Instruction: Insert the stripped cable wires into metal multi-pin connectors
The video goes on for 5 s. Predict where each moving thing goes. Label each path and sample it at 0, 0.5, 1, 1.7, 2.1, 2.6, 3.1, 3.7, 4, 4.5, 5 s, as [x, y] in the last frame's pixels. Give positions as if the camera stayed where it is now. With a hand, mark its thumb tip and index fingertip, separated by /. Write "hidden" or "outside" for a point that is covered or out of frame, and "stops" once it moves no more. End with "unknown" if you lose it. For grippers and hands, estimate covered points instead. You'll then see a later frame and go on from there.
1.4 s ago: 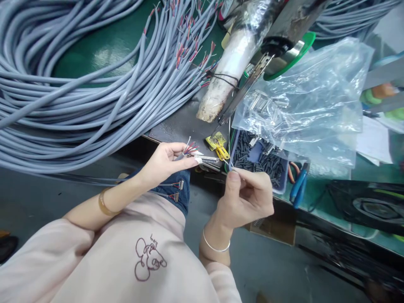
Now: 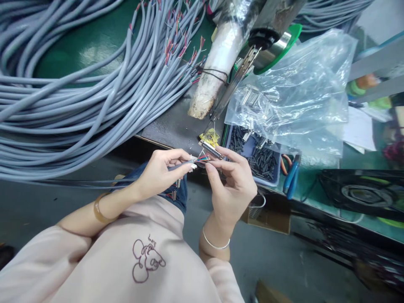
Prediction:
grey cable with stripped coloured wires: [189, 162] [184, 156] [181, 144] [183, 139] [185, 139] [186, 140] [184, 140] [185, 142] [186, 141] [183, 148] [182, 157]
metal multi-pin connector: [211, 151] [215, 150] [202, 145] [204, 139] [206, 137] [205, 139] [204, 140] [205, 139] [207, 137] [204, 144] [196, 162]
left hand: [195, 167]/[193, 169] [198, 164]/[188, 162] [194, 148]/[183, 148] [197, 138]/[188, 140] [199, 137]/[190, 140] [199, 143]/[192, 144] [200, 144]/[190, 140] [202, 138]/[187, 140] [200, 137]/[191, 141] [197, 146]/[190, 145] [195, 162]/[190, 159]
right hand: [207, 163]/[207, 163] [211, 166]/[210, 166] [200, 158]/[201, 161] [203, 150]/[204, 153] [205, 148]/[206, 152] [204, 150]/[205, 154] [205, 149]/[206, 152] [202, 149]/[204, 154] [203, 147]/[203, 150] [201, 154]/[203, 159] [201, 158]/[198, 153]

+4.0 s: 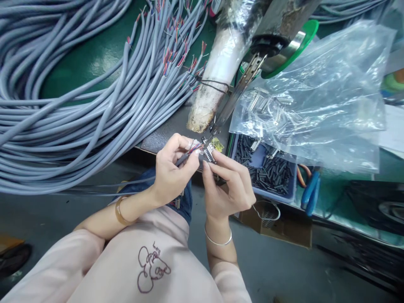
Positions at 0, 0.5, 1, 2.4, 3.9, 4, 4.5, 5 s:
grey cable with stripped coloured wires: [185, 156] [182, 163] [180, 174] [178, 172] [184, 153] stops
metal multi-pin connector: [208, 151] [205, 158] [196, 179] [194, 180] [205, 150] stops
thin silver solder wire: [214, 141] [217, 148] hidden [216, 177] [214, 141] stops
left hand: [199, 152]/[190, 156] [197, 161]/[189, 160] [194, 179]/[188, 177] [197, 181]/[184, 176] [200, 154]/[186, 154] stops
right hand: [204, 161]/[204, 166] [202, 169]/[204, 174] [202, 174]/[198, 168] [231, 191]/[236, 187] [206, 165]/[208, 168] [207, 165]/[208, 167] [206, 164]/[206, 168] [207, 161]/[207, 165]

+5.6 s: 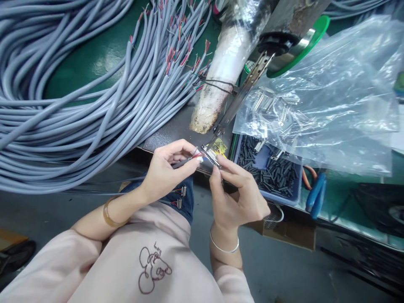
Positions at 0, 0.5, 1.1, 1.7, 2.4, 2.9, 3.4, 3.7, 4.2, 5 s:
grey cable with stripped coloured wires: [188, 160] [188, 177] [186, 182] [184, 180] [174, 185] [171, 189] [164, 186] [178, 178] [186, 164] [192, 153]
metal multi-pin connector: [210, 157] [205, 181] [205, 183] [201, 179] [196, 185] [191, 187] [186, 186] [195, 175] [201, 158] [208, 148]
thin silver solder wire: [220, 146] [219, 149] [217, 153] [225, 157] [214, 168] [215, 169] [225, 167] [217, 157] [218, 149] [217, 143]
left hand: [202, 163]/[196, 159] [198, 188]/[194, 179] [202, 194]/[190, 181] [196, 191]/[183, 181] [180, 189]/[173, 184] [177, 193]/[168, 188] [168, 191]/[161, 186] [190, 190]/[177, 179] [197, 167]/[185, 165] [205, 157]/[191, 155]
right hand: [210, 167]/[213, 175] [223, 181]/[220, 176] [203, 180]/[199, 181] [206, 186]/[205, 181] [178, 195]/[168, 192] [177, 204]/[172, 200] [201, 205]/[203, 211] [200, 185]/[200, 190] [206, 173]/[206, 179] [210, 162]/[212, 167]

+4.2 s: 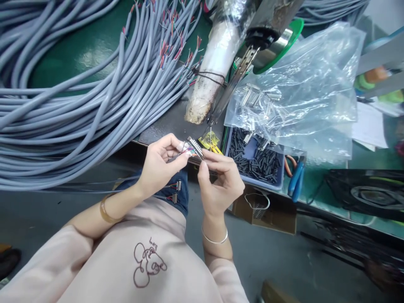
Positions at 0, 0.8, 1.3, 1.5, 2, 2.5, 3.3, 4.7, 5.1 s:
grey cable with stripped coloured wires: [182, 154] [187, 143] [185, 147] [185, 147] [186, 144] [183, 155] [185, 146] [185, 143] [185, 141]
metal multi-pin connector: [196, 148] [202, 138] [200, 140] [199, 140] [200, 138] [196, 147] [198, 138] [198, 136] [200, 134]
left hand: [192, 156]/[181, 155] [200, 146]/[187, 145] [197, 149]/[186, 147] [198, 149]/[185, 146] [198, 146]/[186, 144] [195, 158]/[188, 156] [195, 145]/[189, 147] [196, 144]/[187, 144] [199, 141]/[188, 141]
right hand: [201, 162]/[201, 168] [204, 152]/[206, 156] [204, 153]/[206, 158] [204, 152]/[205, 156] [201, 151]/[202, 156] [204, 156]/[204, 159] [200, 150]/[203, 154] [201, 148]/[203, 153] [200, 145]/[202, 149]

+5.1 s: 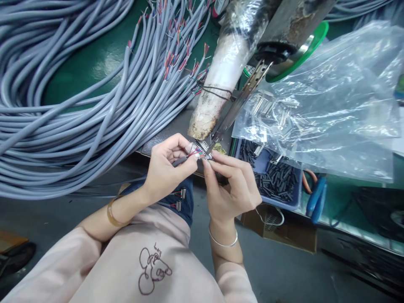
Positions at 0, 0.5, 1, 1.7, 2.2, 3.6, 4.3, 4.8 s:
grey cable with stripped coloured wires: [188, 157] [190, 171] [182, 197] [179, 191] [184, 181] [187, 172] [191, 156] [189, 162]
metal multi-pin connector: [204, 150] [206, 176] [204, 198] [198, 192] [201, 178] [200, 166] [204, 152] [202, 158]
thin silver solder wire: [217, 154] [221, 162] [212, 164] [242, 189] [217, 161] [216, 156] [214, 149] [214, 152]
left hand: [202, 158]/[191, 157] [203, 180]/[190, 175] [194, 208]/[184, 197] [194, 206]/[179, 192] [196, 191]/[184, 182] [198, 177]/[186, 175] [202, 161]/[192, 160] [202, 171]/[191, 166]
right hand: [204, 160]/[206, 166] [217, 195]/[217, 202] [207, 191]/[213, 201] [272, 229]/[300, 229] [206, 189]/[206, 196] [203, 179]/[202, 186] [208, 165]/[208, 170] [206, 171]/[206, 176]

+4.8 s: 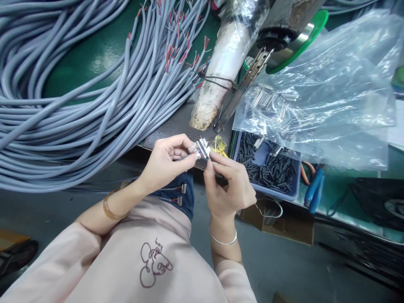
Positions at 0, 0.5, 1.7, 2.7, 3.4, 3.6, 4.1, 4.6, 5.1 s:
grey cable with stripped coloured wires: [191, 153] [178, 175] [193, 149] [188, 211] [188, 178] [191, 178] [195, 179] [194, 183] [188, 172]
metal multi-pin connector: [203, 149] [194, 172] [206, 146] [200, 215] [205, 182] [207, 178] [211, 177] [212, 176] [202, 166]
thin silver solder wire: [216, 143] [231, 166] [223, 138] [281, 165] [253, 154] [245, 151] [224, 143] hidden hidden
small black sleeve tube: hidden hidden hidden hidden [271, 161] [245, 185] [216, 177] hidden hidden
left hand: [204, 162]/[193, 157] [181, 179]/[182, 172] [202, 156]/[192, 153] [189, 213]/[190, 218] [198, 191]/[192, 181] [204, 189]/[194, 179] [205, 188]/[198, 184] [207, 195]/[198, 182] [197, 184]/[187, 180]
right hand: [208, 162]/[208, 166] [221, 196]/[225, 194] [209, 162]/[209, 169] [286, 182]/[275, 181] [273, 157]/[275, 164] [249, 182]/[249, 186] [216, 176]/[213, 186] [214, 183]/[218, 168] [221, 177]/[218, 168]

